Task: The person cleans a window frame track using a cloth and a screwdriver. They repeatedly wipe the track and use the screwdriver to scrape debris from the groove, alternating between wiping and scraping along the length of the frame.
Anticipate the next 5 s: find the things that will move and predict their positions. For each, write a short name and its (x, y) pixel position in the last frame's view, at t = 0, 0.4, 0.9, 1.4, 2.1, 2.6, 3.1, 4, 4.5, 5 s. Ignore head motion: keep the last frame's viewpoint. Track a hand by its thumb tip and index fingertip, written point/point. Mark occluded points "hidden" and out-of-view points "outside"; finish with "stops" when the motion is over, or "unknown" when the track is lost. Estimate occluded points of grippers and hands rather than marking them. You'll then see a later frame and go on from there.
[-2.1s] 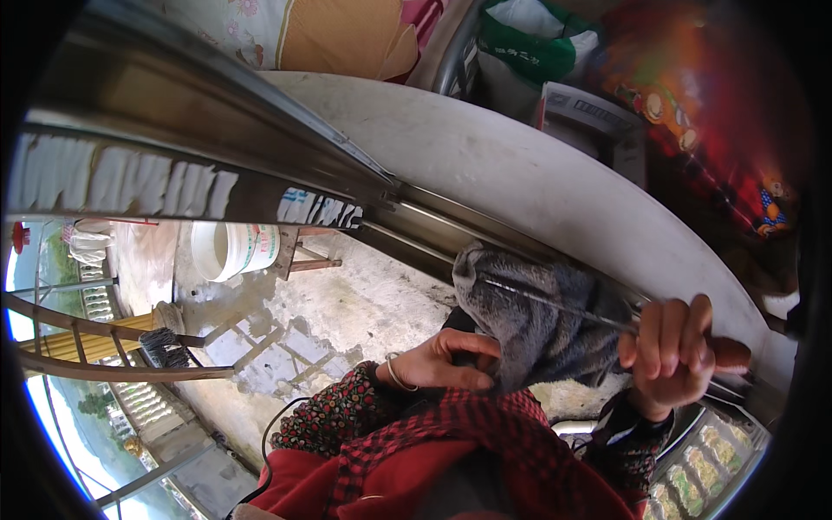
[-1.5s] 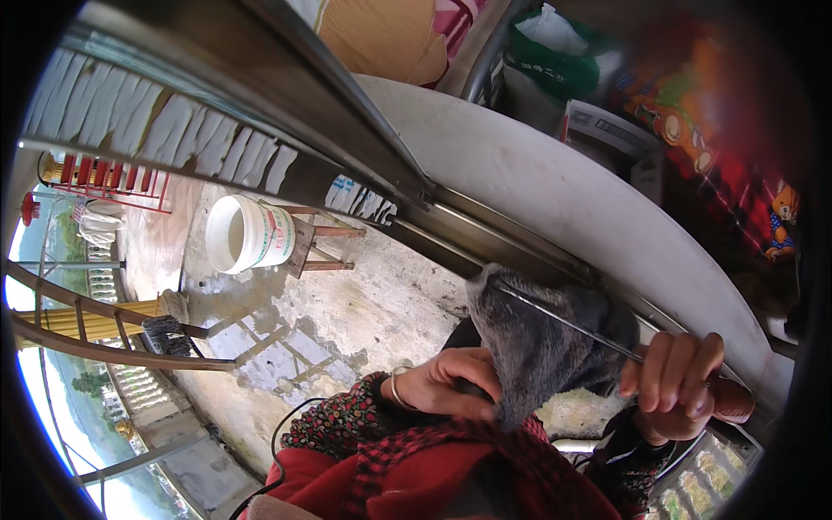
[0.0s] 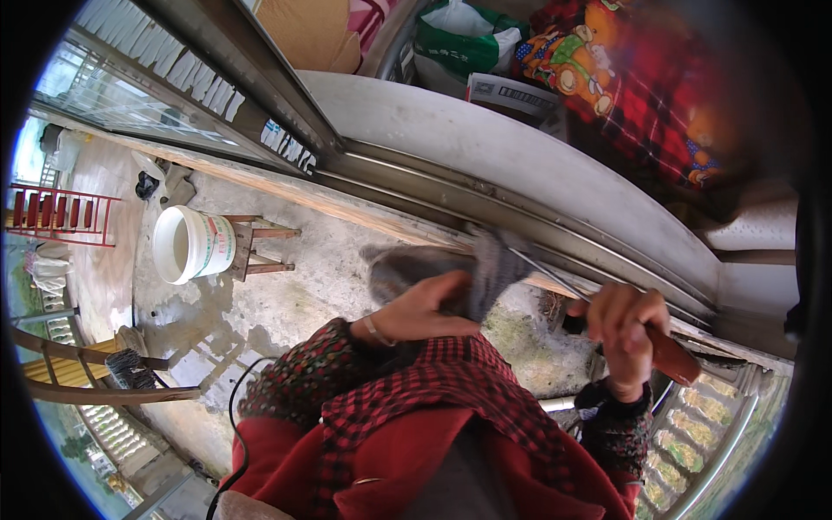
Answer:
gray cleaning cloth: (455, 273) (428, 277) (574, 308) (437, 266) (594, 232) (644, 278) (434, 209) (655, 253) (668, 345) (417, 207)
orange-handled screwdriver: (605, 309) (576, 293) (704, 352) (647, 292) (717, 333) (738, 368) (612, 282) (712, 362) (704, 384) (556, 297)
left hand: (477, 330)/(479, 287) (388, 300)/(402, 281) (558, 343)/(564, 326) (367, 250)/(370, 213) (587, 289)/(585, 282) (618, 218)/(630, 171) (377, 190)/(394, 161) (652, 289)/(647, 288) (656, 313)/(685, 275) (397, 205)/(404, 184)
right hand: (637, 330)/(632, 331) (601, 305)/(597, 308) (721, 353)/(713, 358) (677, 328)/(668, 316) (735, 381)/(722, 383) (743, 428)/(732, 425) (617, 289)/(611, 288) (715, 368)/(708, 370) (721, 426)/(714, 423) (544, 326)/(556, 323)

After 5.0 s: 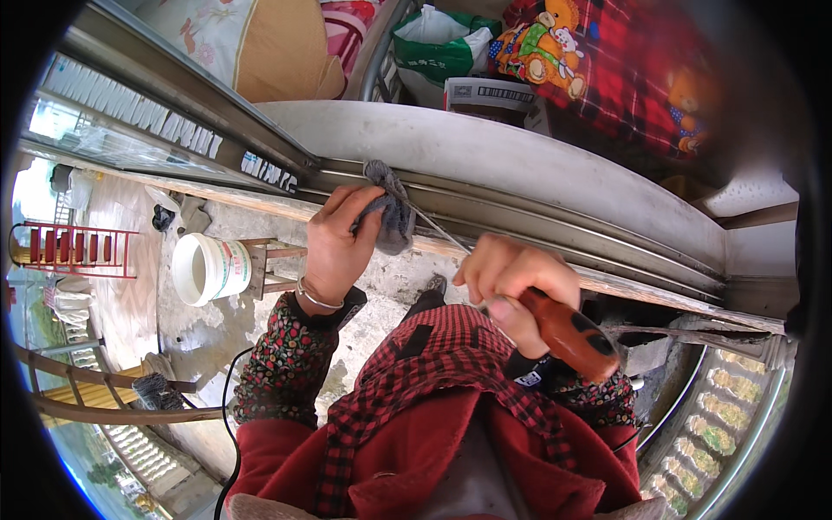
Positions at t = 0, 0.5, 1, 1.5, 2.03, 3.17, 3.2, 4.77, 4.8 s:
gray cleaning cloth: (390, 211) (435, 221) (565, 280) (581, 277) (372, 217) hidden hidden (323, 233) (323, 234)
orange-handled screwdriver: (501, 276) (542, 294) (682, 373) (685, 347) (539, 240) (723, 264) (736, 272) (435, 267) (435, 269)
left hand: (373, 211)/(375, 192) (420, 218)/(431, 187) (638, 284)/(663, 246) (543, 227)/(565, 195) (353, 183)/(350, 170) (609, 265)/(617, 251) (626, 272)/(634, 257) (301, 231)/(288, 193) (301, 230)/(288, 192)
right hand: (490, 304)/(506, 301) (516, 303)/(535, 306) (672, 377)/(676, 377) (704, 376)/(692, 368) (546, 242)/(548, 250) (731, 240)/(729, 257) (744, 255)/(740, 271) (440, 295)/(463, 285) (433, 308)/(457, 295)

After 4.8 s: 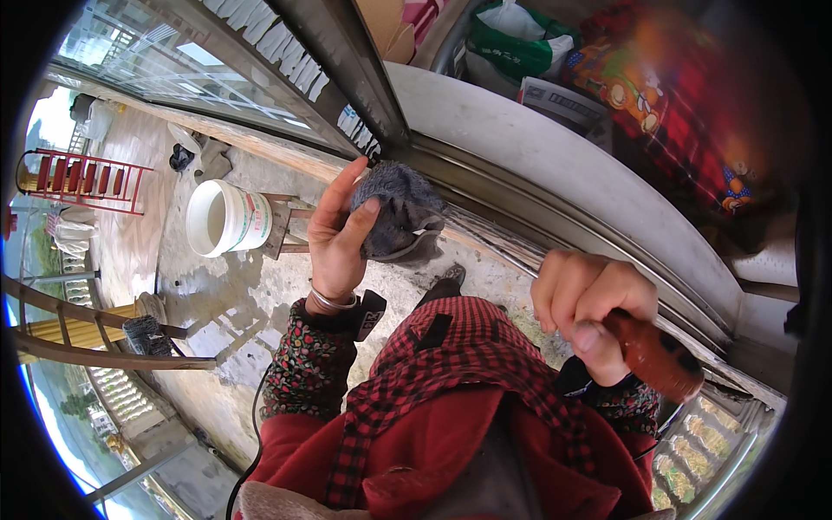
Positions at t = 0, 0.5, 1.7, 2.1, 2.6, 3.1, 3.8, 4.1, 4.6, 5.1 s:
gray cleaning cloth: (397, 214) (392, 208) (391, 193) (395, 198) (403, 179) (530, 281) (591, 313) (471, 253) (435, 220) (619, 303)
orange-handled screwdriver: (572, 296) (503, 218) (595, 257) (549, 248) (527, 269) (695, 365) (716, 377) (664, 291) (612, 200) (727, 311)
left hand: (373, 206)/(363, 160) (375, 215)/(365, 177) (393, 195)/(370, 180) (396, 192)/(379, 184) (394, 188)/(400, 169) (597, 284)/(610, 269) (569, 326)/(585, 304) (455, 233)/(457, 198) (421, 189)/(428, 174) (615, 289)/(628, 273)
right hand: (566, 336)/(587, 326) (469, 224)/(494, 230) (623, 286)/(621, 278) (530, 261)/(551, 264) (498, 277)/(529, 274) (688, 376)/(693, 372) (732, 387)/(724, 384) (661, 281)/(663, 288) (613, 166)/(613, 193) (740, 293)/(735, 308)

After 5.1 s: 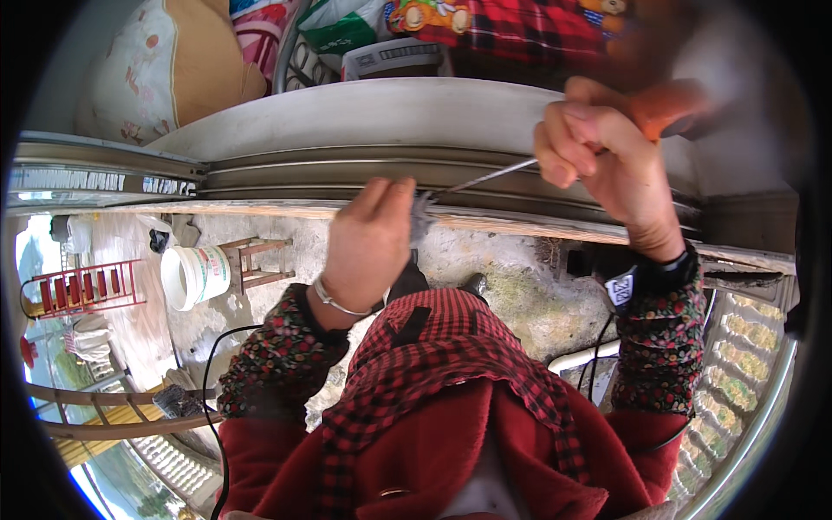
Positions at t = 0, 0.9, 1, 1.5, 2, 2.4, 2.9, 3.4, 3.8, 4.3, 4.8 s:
gray cleaning cloth: (419, 217) (328, 236) (264, 202) (294, 208) (291, 198) (286, 208) (510, 187) (668, 209) (619, 248) (334, 74) (476, 179)
orange-handled screwdriver: (572, 149) (526, 306) (427, 280) (366, 237) (336, 246) (320, 215) (647, 290) (739, 318) (797, 298) (719, 328) (580, 355)
left hand: (404, 203)/(411, 179) (265, 191)/(263, 154) (240, 186)/(237, 160) (277, 180)/(279, 162) (266, 219)/(270, 203) (273, 210)/(272, 192) (515, 232)/(533, 213) (672, 252)/(674, 246) (627, 224)/(643, 201) outside (451, 211)/(493, 183)
right hand: (575, 108)/(598, 139) (529, 339)/(561, 337) (420, 314)/(458, 308) (335, 245)/(362, 251) (313, 272)/(338, 273) (300, 219)/(325, 224) (662, 297)/(662, 305) (735, 298)/(733, 315) unknown

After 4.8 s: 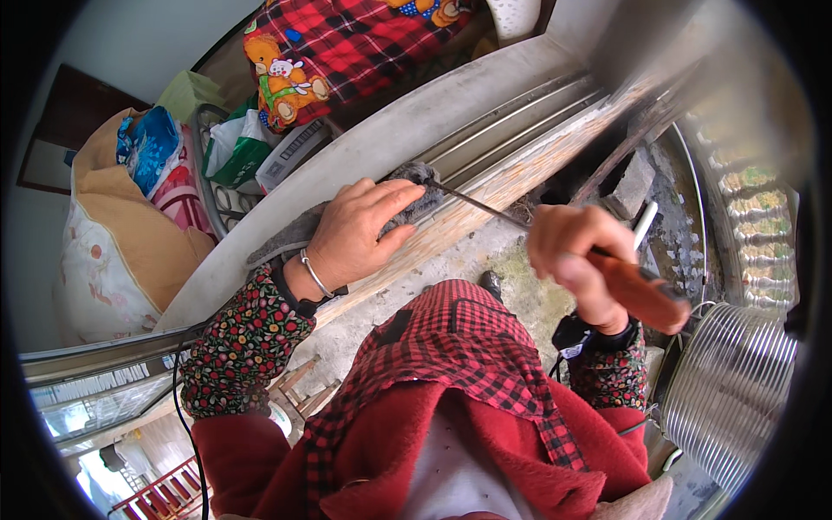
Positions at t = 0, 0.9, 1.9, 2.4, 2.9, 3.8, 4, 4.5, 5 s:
gray cleaning cloth: (406, 195) (466, 159) (326, 161) (454, 119) (438, 151) (516, 118) (505, 135) (457, 126) (495, 121)
orange-handled screwdriver: (559, 244) (569, 228) (620, 189) (618, 202) (572, 189) (611, 144) (633, 120) (586, 214) (622, 182)
left hand: (406, 232)/(419, 189) (462, 179)/(477, 138) (208, 164)/(212, 116) (450, 119)/(459, 107) (434, 188)/(447, 166) (523, 113)/(534, 109) (570, 80)/(579, 75) (385, 192)/(410, 160) (446, 170)/(478, 129)
right hand: (556, 265)/(574, 267) (540, 253)/(574, 245) (650, 226)/(646, 231) (641, 248)/(643, 249) (552, 210)/(576, 215) (586, 152)/(608, 147) (606, 114)/(628, 112) (582, 244)/(598, 246) (620, 188)/(622, 203)

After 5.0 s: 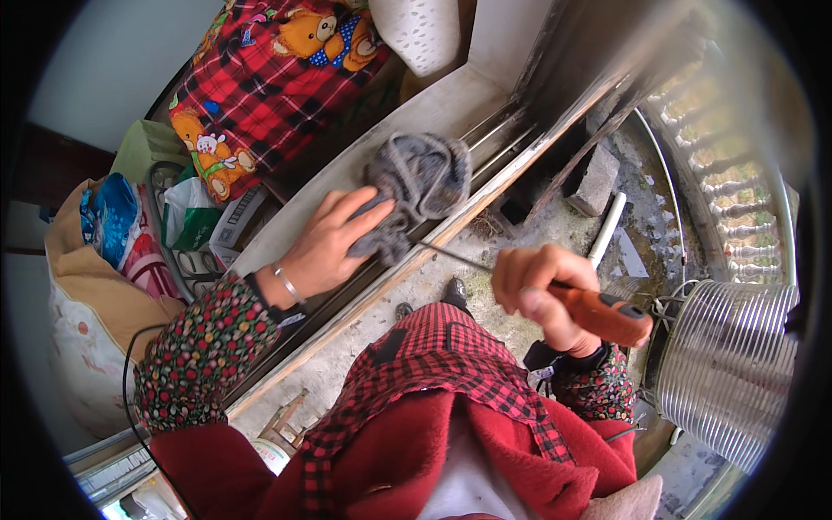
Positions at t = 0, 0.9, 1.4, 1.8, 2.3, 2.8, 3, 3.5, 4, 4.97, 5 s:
gray cleaning cloth: (410, 188) (218, 295) (317, 285) (434, 173) (308, 224) (366, 263) (370, 269) (379, 271) (354, 297) (333, 286) (333, 287)
orange-handled screwdriver: (533, 283) (474, 397) (553, 275) (605, 254) (617, 252) (552, 304) (541, 329) (505, 338) (512, 289) (488, 367) (484, 368)
left hand: (365, 249)/(390, 204) (157, 291)/(149, 261) (309, 284)/(307, 267) (436, 171)/(434, 154) (261, 233)/(279, 191) (357, 245)/(361, 229) (367, 240)/(376, 225) (376, 273)/(386, 247) (405, 267)/(408, 240) (388, 249)/(384, 226) (390, 252)/(385, 224)
right hand: (525, 299)/(534, 303) (594, 501)/(588, 459) (621, 305)/(605, 306) (659, 280)/(643, 285) (677, 281)/(661, 285) (610, 346)/(604, 335) (580, 373)/(579, 360) (464, 351)/(490, 353) (479, 269)/(508, 293) (468, 366)/(489, 376) (451, 369)/(475, 381)

